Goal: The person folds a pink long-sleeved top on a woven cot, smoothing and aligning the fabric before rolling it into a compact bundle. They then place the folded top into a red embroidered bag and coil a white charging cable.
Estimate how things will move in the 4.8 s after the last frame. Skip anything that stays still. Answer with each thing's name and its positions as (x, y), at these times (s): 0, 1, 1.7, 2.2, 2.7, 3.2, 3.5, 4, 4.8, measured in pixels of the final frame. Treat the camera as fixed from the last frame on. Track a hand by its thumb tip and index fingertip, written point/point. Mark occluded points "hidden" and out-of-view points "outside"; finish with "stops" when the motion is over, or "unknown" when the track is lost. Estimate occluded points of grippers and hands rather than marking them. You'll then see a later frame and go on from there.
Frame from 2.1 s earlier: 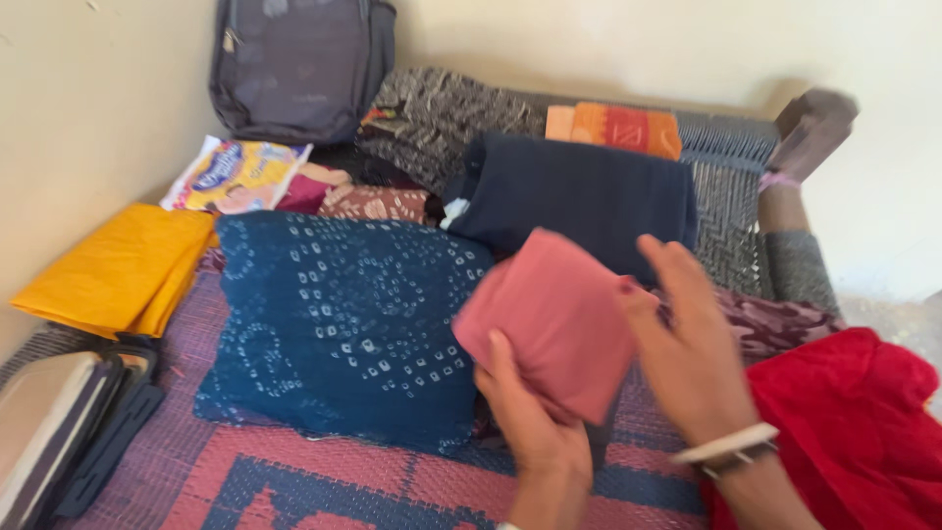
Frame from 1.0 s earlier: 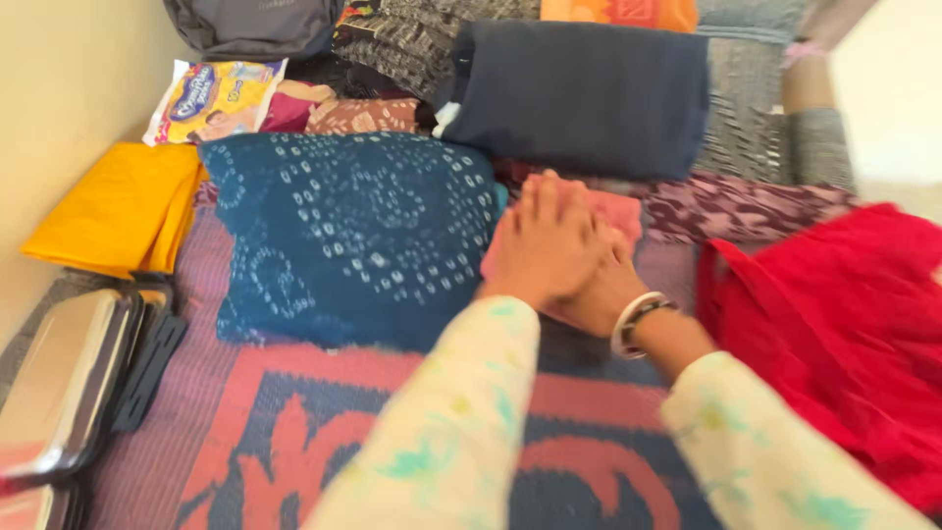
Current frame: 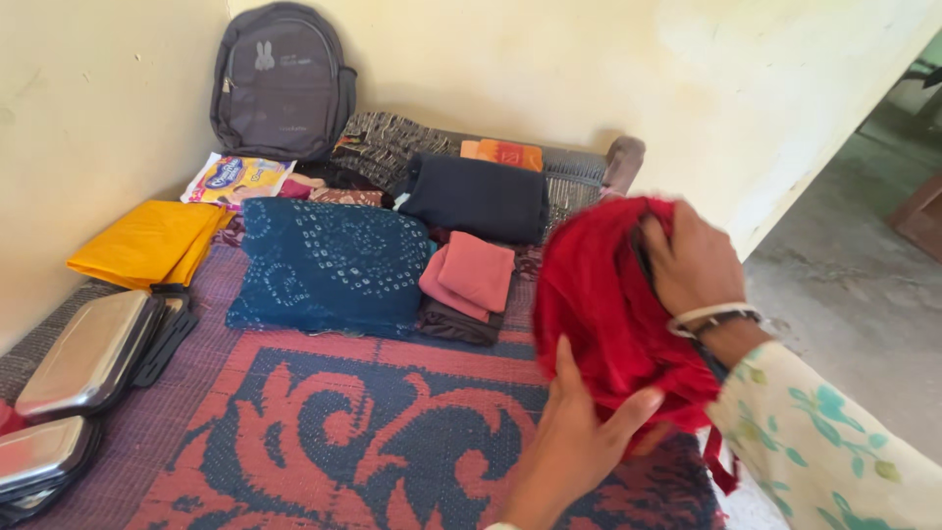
red embroidered bag: (618, 317) (452, 381) (401, 262) (367, 367) (380, 364) (350, 359) (373, 369) (352, 361) (201, 367)
left hand: (649, 395)/(556, 344) (333, 332)/(321, 313) (244, 95)/(225, 74) (368, 400)/(354, 350) (328, 409)/(320, 369) (331, 359)/(338, 345) (343, 351)/(339, 328) (314, 340)/(317, 330) (291, 382)/(282, 368)
right hand: (652, 218)/(668, 218) (554, 302)/(571, 276) (572, 223)/(560, 206) (412, 373)/(408, 317) (399, 394)/(410, 347) (439, 227)/(460, 195) (362, 315)/(384, 272) (339, 318)/(352, 324) (258, 264)/(290, 259)

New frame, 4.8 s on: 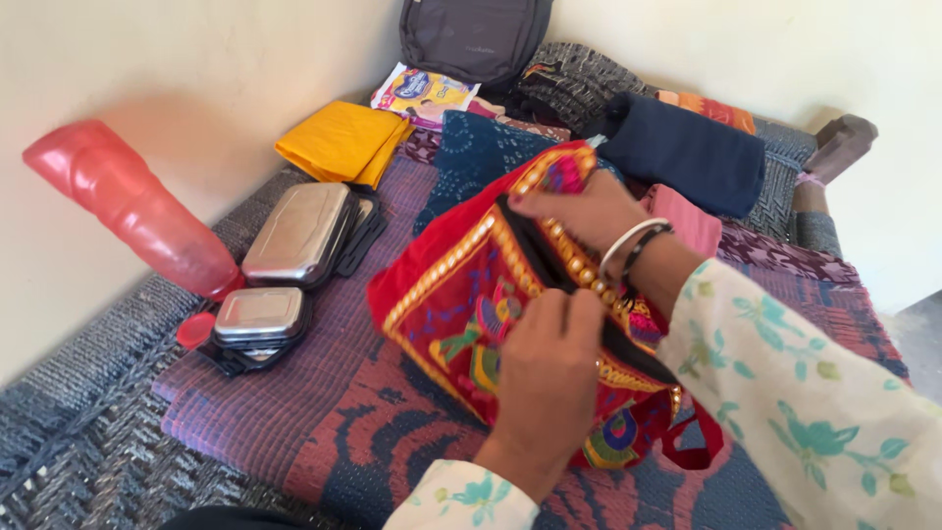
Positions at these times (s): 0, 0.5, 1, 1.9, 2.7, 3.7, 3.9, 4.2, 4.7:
red embroidered bag: (530, 302) (532, 275) (546, 284) (532, 304) (558, 287) outside outside outside (629, 346)
white charger with cable: hidden hidden hidden (505, 347) (569, 275) outside (891, 168) (772, 156) (439, 201)
left hand: (589, 337)/(591, 321) (617, 418)/(621, 405) (570, 358)/(595, 315) (463, 365)/(459, 364) (510, 319)/(433, 304) (843, 178)/(746, 147) (886, 68)/(830, 68) outside (503, 51)/(499, 105)
right hand: (523, 199)/(541, 200) (580, 230)/(582, 225) (589, 319)/(573, 320) (599, 326)/(587, 291) (576, 278)/(573, 277) outside outside (860, 267)/(926, 179) (614, 440)/(678, 342)

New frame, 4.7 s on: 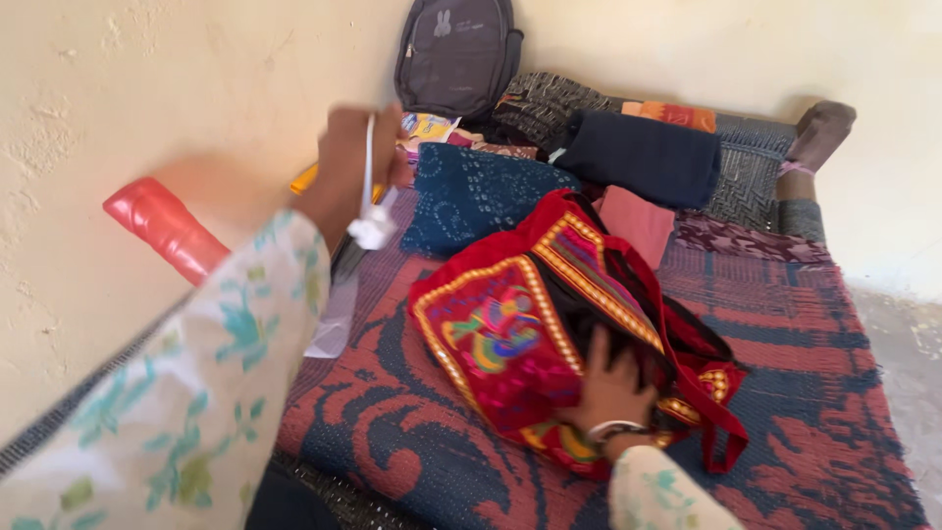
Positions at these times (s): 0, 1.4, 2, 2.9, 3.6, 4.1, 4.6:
red embroidered bag: (559, 331) (697, 264) stops
white charger with cable: (371, 213) (531, 353) (496, 362) (494, 337) (534, 371) (531, 367) (544, 374)
left hand: (398, 105)/(404, 142) (447, 281)/(437, 272) (561, 450)/(563, 429) (493, 337)/(497, 325) (627, 344)/(630, 333) (657, 384)/(649, 370) (642, 328)/(649, 309)
right hand: (552, 415)/(607, 328) (636, 348)/(617, 343) (597, 410)/(588, 377) (652, 361)/(626, 385) (751, 296)/(711, 292) (674, 336)/(647, 311) (700, 319)/(676, 356)

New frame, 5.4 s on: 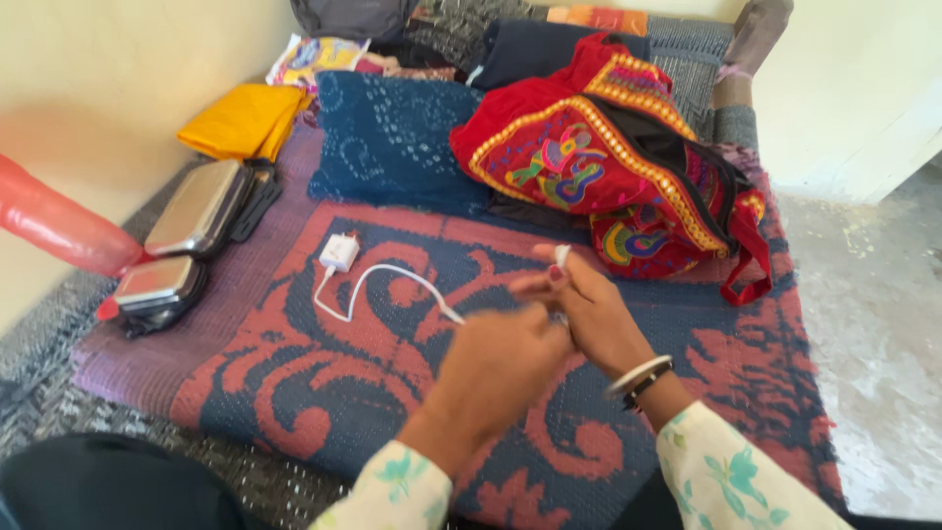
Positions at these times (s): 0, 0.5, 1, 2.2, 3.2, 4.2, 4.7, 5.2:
white charger with cable: (449, 302) (505, 291) (544, 314) (523, 303) (521, 317) (543, 309) (554, 264) (591, 272)
left hand: (572, 350)/(555, 338) (505, 249)/(511, 243) (530, 360)/(528, 345) (513, 278)/(537, 290) (525, 294)/(524, 260) (530, 255)/(556, 262) (519, 267)/(545, 281) (524, 353)/(547, 335)
right hand: (555, 268)/(536, 252) (562, 246)/(497, 287) (593, 243)/(575, 226) (571, 257)/(548, 301) (552, 287)/(534, 309) (576, 252)/(562, 283) (604, 220)/(572, 232) (617, 229)/(604, 213)

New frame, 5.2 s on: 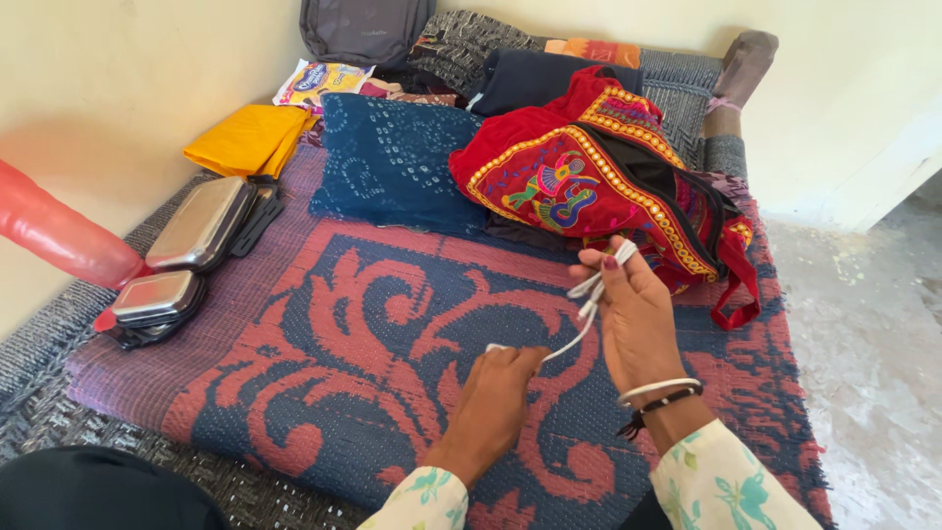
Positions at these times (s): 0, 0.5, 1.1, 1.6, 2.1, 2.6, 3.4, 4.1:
white charger with cable: (586, 302) (548, 338) (526, 392) (535, 336) (526, 344) (548, 328) (533, 337) (492, 347)
left hand: (519, 380)/(542, 362) (539, 360)/(541, 348) (523, 359)/(504, 290) (526, 337)/(535, 296) (517, 337)/(525, 307) (536, 387)/(523, 341) (536, 341)/(533, 312) (489, 326)/(486, 328)
right hand: (611, 262)/(599, 245) (543, 330)/(527, 313) (527, 334)/(503, 352) (577, 285)/(541, 299) (542, 310)/(530, 326) (581, 279)/(567, 308) (571, 280)/(559, 315) (516, 330)/(510, 309)

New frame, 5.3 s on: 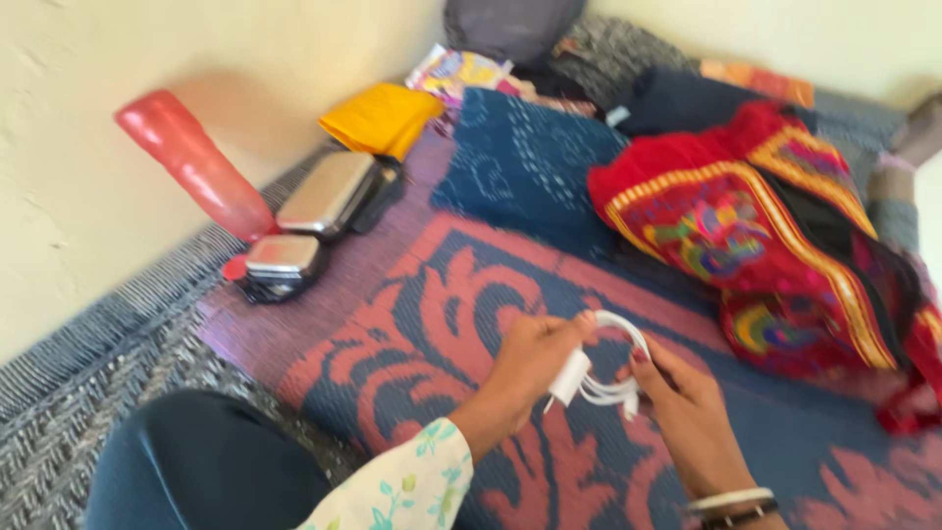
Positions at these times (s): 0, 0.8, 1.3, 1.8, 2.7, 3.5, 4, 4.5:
white charger with cable: (601, 364) (433, 225) (415, 217) (400, 195) (400, 201) (400, 124) (409, 167) (413, 167)
left hand: (586, 317)/(591, 349) (402, 201)/(418, 223) (391, 204)/(408, 210) (401, 221)/(380, 198) (397, 233)/(376, 205) (402, 225)/(392, 204) (401, 227)/(397, 208) (402, 228)/(398, 210)
right hand: (638, 358)/(620, 346) (432, 223)/(455, 215) (414, 217)/(426, 210) (407, 194)/(421, 191) (418, 199)/(431, 209) (413, 151)/(403, 124) (406, 199)/(409, 167) (414, 191)/(414, 180)

